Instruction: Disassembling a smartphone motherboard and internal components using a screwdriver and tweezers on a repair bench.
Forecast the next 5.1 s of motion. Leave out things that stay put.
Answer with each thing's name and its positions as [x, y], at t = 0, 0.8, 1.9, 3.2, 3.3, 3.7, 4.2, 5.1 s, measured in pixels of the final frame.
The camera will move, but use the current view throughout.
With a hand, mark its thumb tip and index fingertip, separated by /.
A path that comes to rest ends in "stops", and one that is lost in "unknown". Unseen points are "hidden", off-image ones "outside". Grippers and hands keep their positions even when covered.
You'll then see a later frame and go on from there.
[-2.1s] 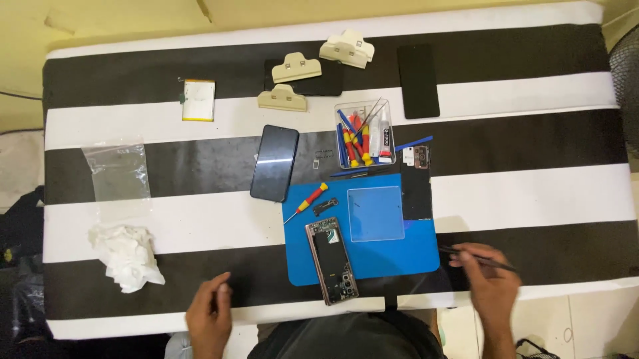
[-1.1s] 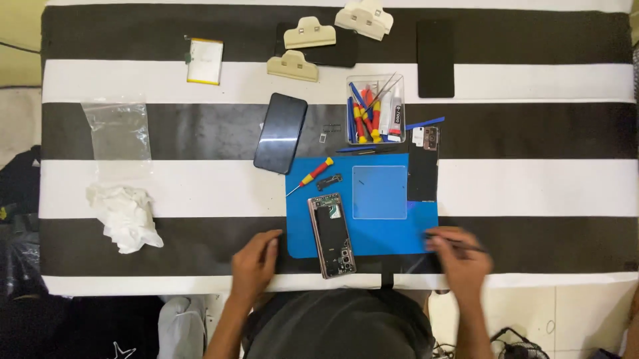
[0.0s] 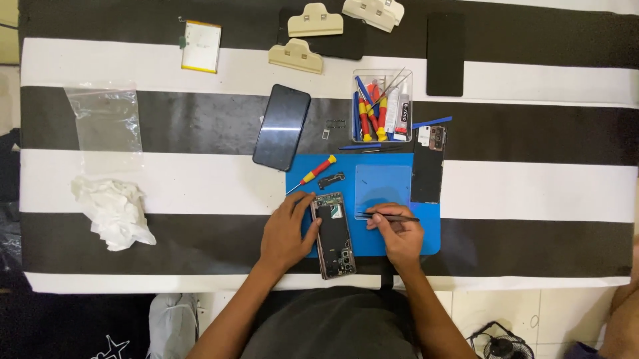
metal tweezers: [389, 217] [392, 224] [413, 232] [422, 240] [431, 238] [441, 229] [442, 233] [440, 235]
left hand: [320, 219]/[314, 195] [329, 252]/[321, 196] [307, 253]/[297, 212] [306, 245]/[331, 204] [307, 250]/[327, 208] [321, 255]/[312, 209] stops
right hand: [377, 214]/[378, 212] [379, 223]/[380, 219] [400, 230]/[401, 225] [410, 242]/[410, 233] [418, 237]/[417, 229] [430, 226]/[430, 220] [429, 228]/[430, 223] [425, 229]/[427, 226]

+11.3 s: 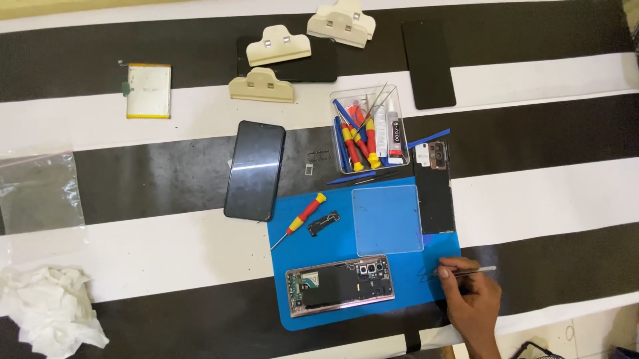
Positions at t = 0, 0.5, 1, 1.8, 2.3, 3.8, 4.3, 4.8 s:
metal tweezers: [463, 272] [463, 271] [459, 274] [447, 274] [388, 247] [391, 259] [398, 253] [382, 259]
small black speaker module: [323, 223] [323, 223] [323, 223] [323, 221] [327, 231] [339, 231] stops
right hand: [442, 271]/[440, 263] [441, 269]/[440, 263] [439, 275]/[440, 269] [422, 270]/[423, 263] [360, 241]/[358, 237] [363, 247]/[371, 248] [371, 245]/[379, 244] [357, 251]/[366, 247]

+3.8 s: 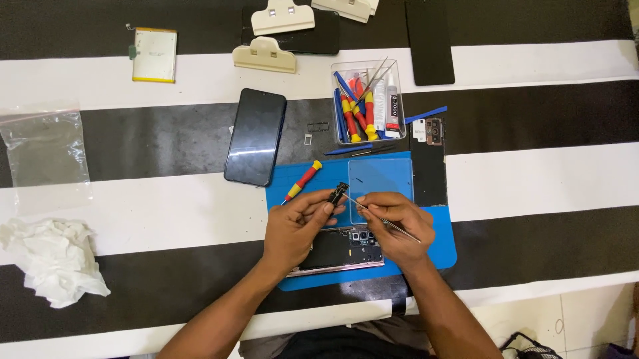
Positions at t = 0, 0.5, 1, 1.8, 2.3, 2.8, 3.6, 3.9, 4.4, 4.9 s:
metal tweezers: [384, 219] [392, 215] [377, 219] [459, 197] [415, 264] stops
small black speaker module: [336, 195] [336, 196] [338, 196] [320, 193] stops
left hand: [332, 206]/[338, 190] [329, 204]/[336, 187] [328, 209]/[336, 184] [297, 212]/[301, 194] [306, 265]/[309, 242] [305, 266]/[297, 247] [305, 276]/[296, 253] [305, 272]/[304, 250] [312, 263]/[312, 260] [315, 268]/[313, 259]
right hand: [358, 208]/[366, 208] [366, 208]/[374, 206] [353, 212]/[361, 207] [440, 187]/[447, 186] [393, 261]/[398, 256] [395, 257]/[399, 252] [396, 258]/[398, 253] [397, 258]/[399, 253] [399, 259]/[401, 254] [395, 262]/[399, 256]

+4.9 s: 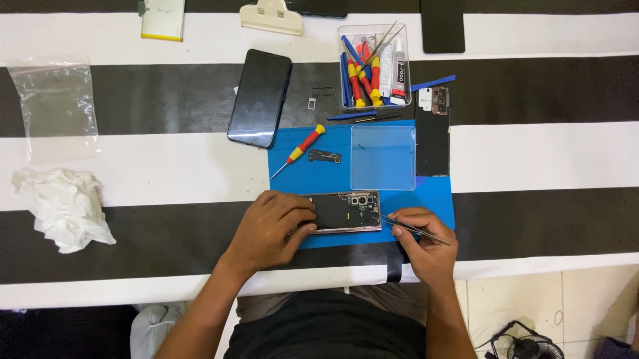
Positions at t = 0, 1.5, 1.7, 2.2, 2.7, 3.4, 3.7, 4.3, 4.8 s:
metal tweezers: [416, 230] [350, 171] [349, 167] [343, 168] [343, 171] [343, 171] [344, 171] [343, 172] [348, 171]
left hand: [316, 226]/[314, 218] [319, 237]/[308, 216] [319, 238]/[307, 213] [320, 237]/[307, 207] [319, 237]/[308, 207] [320, 237]/[314, 202] [321, 239]/[313, 204] [321, 240]/[316, 207] [320, 234]/[314, 208]
right hand: [395, 227]/[399, 221] [340, 184]/[342, 155] [338, 182]/[339, 156] [332, 184]/[331, 160] [334, 184]/[332, 159] [334, 183]/[336, 164] [334, 184]/[339, 167] [332, 187]/[337, 171] [339, 183]/[346, 168]

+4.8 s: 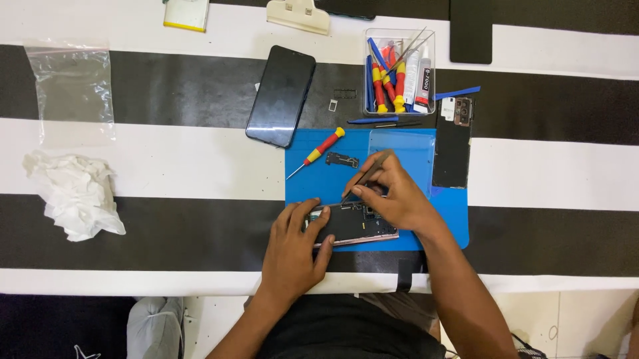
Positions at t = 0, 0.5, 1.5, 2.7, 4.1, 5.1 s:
opened pink smartphone chassis: [348, 224] [348, 224] [348, 224] [347, 226] [335, 224] [342, 214]
metal tweezers: [365, 177] [373, 200] [363, 193] [419, 249] [378, 203] [399, 254]
left hand: [331, 237]/[327, 211] [331, 237]/[330, 211] [332, 238]/[333, 224] [322, 254]/[299, 205] [352, 277]/[302, 228] [349, 269]/[353, 224]
right hand: [355, 188]/[363, 173] [357, 209]/[365, 199] [347, 199]/[353, 196] [402, 250]/[410, 245] [361, 202]/[360, 198] [389, 254]/[396, 250]

